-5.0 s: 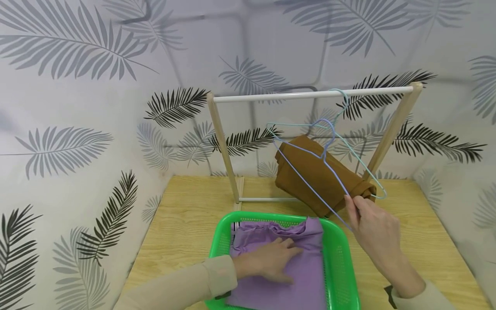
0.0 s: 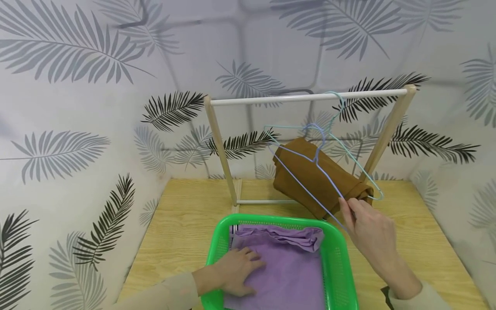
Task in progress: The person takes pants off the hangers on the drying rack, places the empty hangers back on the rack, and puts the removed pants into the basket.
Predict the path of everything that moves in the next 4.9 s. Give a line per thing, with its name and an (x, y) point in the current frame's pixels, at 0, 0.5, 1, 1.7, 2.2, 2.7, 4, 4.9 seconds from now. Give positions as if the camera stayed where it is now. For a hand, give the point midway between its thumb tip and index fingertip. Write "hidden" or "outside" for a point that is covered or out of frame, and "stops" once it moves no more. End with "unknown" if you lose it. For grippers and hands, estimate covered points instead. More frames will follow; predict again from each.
blue wire hanger: (312, 175) (312, 174) (312, 175) (310, 175) (309, 175) (301, 172) (280, 156) (265, 142)
left hand: (262, 267) (265, 238) (256, 204) (234, 176) (228, 167) (228, 162) stops
right hand: (340, 207) (339, 206) (339, 206) (338, 206) (337, 206) (332, 203) (312, 183) (298, 167)

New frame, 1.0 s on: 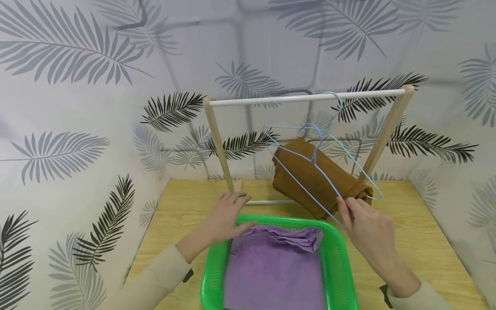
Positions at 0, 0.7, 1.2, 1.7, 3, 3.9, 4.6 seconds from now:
blue wire hanger: (311, 175) (309, 175) (308, 176) (300, 172) (279, 157) (264, 142) (259, 146)
left hand: (255, 204) (234, 176) (227, 168) (227, 163) stops
right hand: (338, 206) (337, 206) (336, 206) (331, 203) (311, 183) (297, 167) (290, 170)

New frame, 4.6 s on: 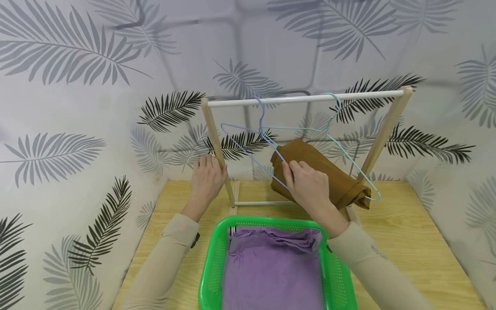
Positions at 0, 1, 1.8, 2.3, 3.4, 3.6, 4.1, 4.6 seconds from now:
blue wire hanger: (257, 146) (263, 151) stops
brown pants: (321, 171) (321, 171) (321, 171) (313, 180) (318, 182) (320, 183) (328, 189) (332, 191)
right hand: (288, 171) (295, 163) (332, 147) (340, 153) (349, 160) (351, 159) (357, 159) (360, 157)

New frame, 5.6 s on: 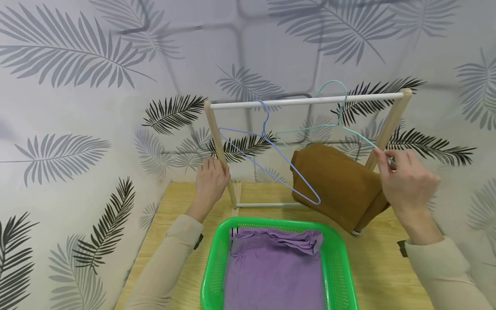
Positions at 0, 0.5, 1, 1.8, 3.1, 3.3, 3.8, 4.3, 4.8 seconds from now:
mint green wire hanger: (337, 143) (344, 144) (351, 154) (361, 164) (365, 167) (364, 168) (364, 165) (362, 166) (359, 166)
brown pants: (338, 187) (346, 190) (353, 197) (357, 206) (360, 211) (359, 212) (357, 209) (354, 208) (352, 210)
left hand: (226, 166) (226, 166) (226, 166) (226, 167) (272, 191) (279, 196) (300, 203) (310, 203) (316, 197)
right hand: (374, 151) (386, 154) (392, 163) (398, 179) (406, 187) (403, 187) (402, 186) (397, 185) (395, 185)

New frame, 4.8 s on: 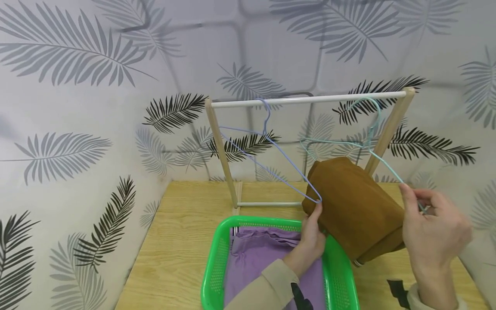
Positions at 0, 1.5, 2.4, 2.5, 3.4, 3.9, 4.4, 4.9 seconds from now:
mint green wire hanger: (361, 165) (360, 170) (358, 176) (359, 177) (368, 187) (373, 192) stops
brown pants: (353, 209) (350, 216) (347, 215) (347, 215) (346, 215) (348, 218) (349, 222) (350, 226)
left hand: (317, 197) (322, 199) (322, 197) (322, 196) (320, 193) (317, 196) (312, 200) (308, 205)
right hand: (397, 185) (393, 192) (387, 204) (388, 205) (399, 215) (403, 217) (406, 215) (409, 213)

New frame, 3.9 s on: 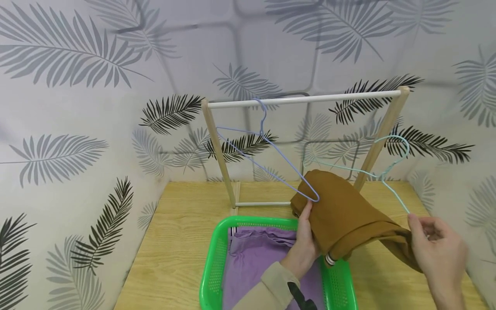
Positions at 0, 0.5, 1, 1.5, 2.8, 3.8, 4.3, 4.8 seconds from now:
mint green wire hanger: (370, 190) (372, 190) (373, 189) (375, 189) (373, 180) stops
brown pants: (345, 217) (346, 221) (348, 224) (346, 233) (314, 251) (293, 257) (286, 258) (283, 261)
left hand: (314, 195) (309, 199) (306, 204) (302, 209) (292, 222) (269, 226) (261, 227) (256, 229)
right hand: (399, 215) (402, 213) (405, 211) (409, 207) (403, 203) stops

